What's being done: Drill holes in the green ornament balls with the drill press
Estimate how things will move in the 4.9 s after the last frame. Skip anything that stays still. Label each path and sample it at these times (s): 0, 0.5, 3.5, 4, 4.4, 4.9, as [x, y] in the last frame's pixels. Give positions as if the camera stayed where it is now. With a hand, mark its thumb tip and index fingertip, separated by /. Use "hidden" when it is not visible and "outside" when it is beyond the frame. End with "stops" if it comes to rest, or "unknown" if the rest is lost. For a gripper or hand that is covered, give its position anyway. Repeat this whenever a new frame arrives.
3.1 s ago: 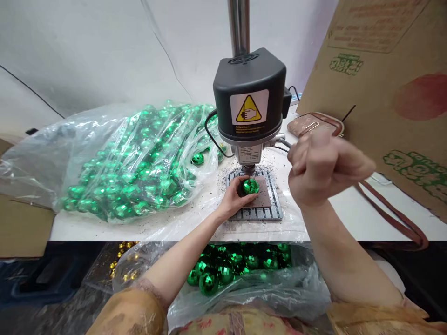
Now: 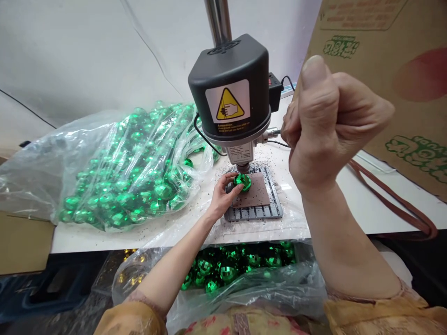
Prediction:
green faceted ornament ball: hidden hidden hidden [198, 157] [212, 175] [240, 183]
drill press lever with red knob: [285, 131] [284, 132] [277, 132] [274, 131] [277, 132] [279, 131]
left hand: [242, 184]/[238, 175] [252, 192]/[245, 178] [195, 166]/[199, 162] [201, 161]/[202, 155] [206, 169]/[209, 164] [242, 186]/[237, 174]
right hand: [308, 66]/[297, 133] [309, 69]/[296, 137] [305, 52]/[289, 117] [298, 53]/[286, 118] [307, 59]/[293, 123] [323, 57]/[284, 122]

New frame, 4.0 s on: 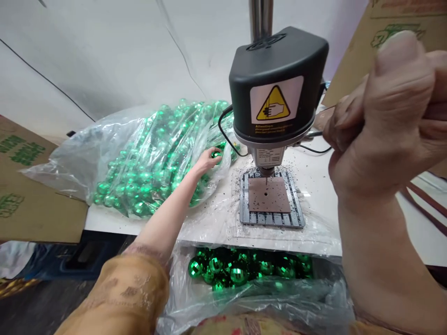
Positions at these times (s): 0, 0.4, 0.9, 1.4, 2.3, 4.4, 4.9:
green faceted ornament ball: [216, 154] [231, 174] [259, 185] [267, 190] [267, 190] hidden hidden
drill press lever with red knob: [325, 132] [326, 134] [332, 132] [334, 131] [326, 149] hidden [326, 137]
large clear bag full of green balls: [154, 158] [154, 158] [154, 158] [154, 158] [154, 158] [154, 158] [148, 167]
left hand: [219, 159]/[220, 153] [226, 168]/[229, 162] [262, 188]/[256, 176] [275, 198]/[265, 179] [274, 199]/[265, 180] [226, 301]/[232, 282] [157, 206]/[122, 204]
right hand: [386, 37]/[342, 118] [389, 46]/[351, 124] unknown

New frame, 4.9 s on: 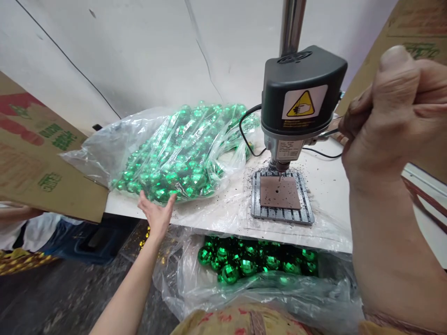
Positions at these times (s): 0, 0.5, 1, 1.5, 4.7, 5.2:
drill press lever with red knob: [340, 130] [340, 131] [335, 132] [334, 131] [380, 86] [380, 86]
left hand: [175, 194]/[145, 189] [179, 167]/[178, 165] [192, 172]/[191, 163] [221, 174]/[220, 162] [206, 171]/[188, 149] [202, 165]/[207, 159]
right hand: [392, 53]/[355, 110] [401, 50]/[351, 110] [394, 54]/[349, 113] [399, 52]/[351, 114] unknown

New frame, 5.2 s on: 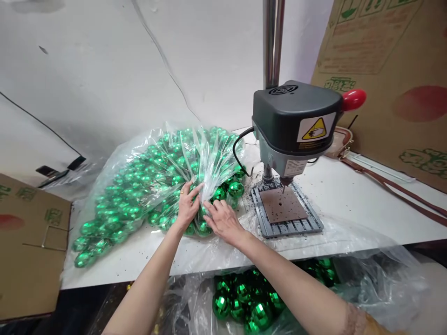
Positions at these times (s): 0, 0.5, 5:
green faceted ornament ball: [236, 191] [236, 191] [283, 198]
drill press lever with red knob: [344, 106] [344, 106] [321, 134]
left hand: [198, 193]/[202, 184] [220, 181]/[220, 178] [292, 205]/[279, 191]
right hand: [204, 219]/[207, 206] [210, 226]/[211, 212] [344, 70]/[366, 104]

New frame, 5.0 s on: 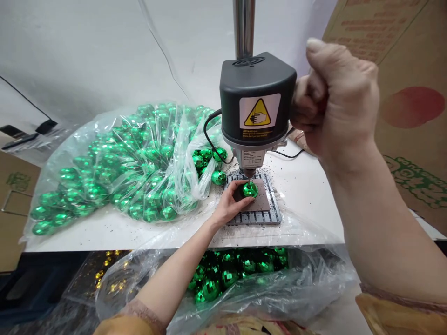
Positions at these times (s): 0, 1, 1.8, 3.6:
drill press lever with red knob: [293, 128] [294, 150] [291, 157] [291, 112]
wide-open clear bag of green balls: [234, 284] [234, 284] [234, 284] [234, 318]
left hand: [254, 198]/[247, 183] [254, 199]/[247, 183] [254, 198]/[247, 183] outside
right hand: [303, 43]/[322, 96] [303, 154]/[322, 182] [294, 169]/[314, 192] [316, 53]/[302, 70]

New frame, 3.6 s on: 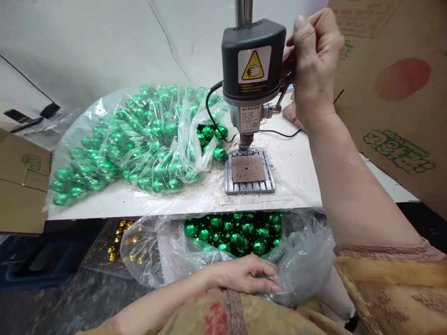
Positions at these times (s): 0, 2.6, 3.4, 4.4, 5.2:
green faceted ornament ball: [220, 154] [220, 154] [218, 153] [227, 159] [240, 158]
drill press lever with red knob: [286, 86] [290, 73] [290, 73] [290, 73] hidden
wide-open clear bag of green balls: [230, 249] [232, 241] [238, 240] stops
left hand: [283, 291]/[271, 292] [214, 167]/[217, 163] [220, 163]/[222, 156] [226, 153]/[222, 151] [244, 157]/[237, 151]
right hand: [303, 14]/[292, 34] [234, 231]/[233, 221] [265, 226]/[257, 221] [312, 88]/[308, 80] unknown

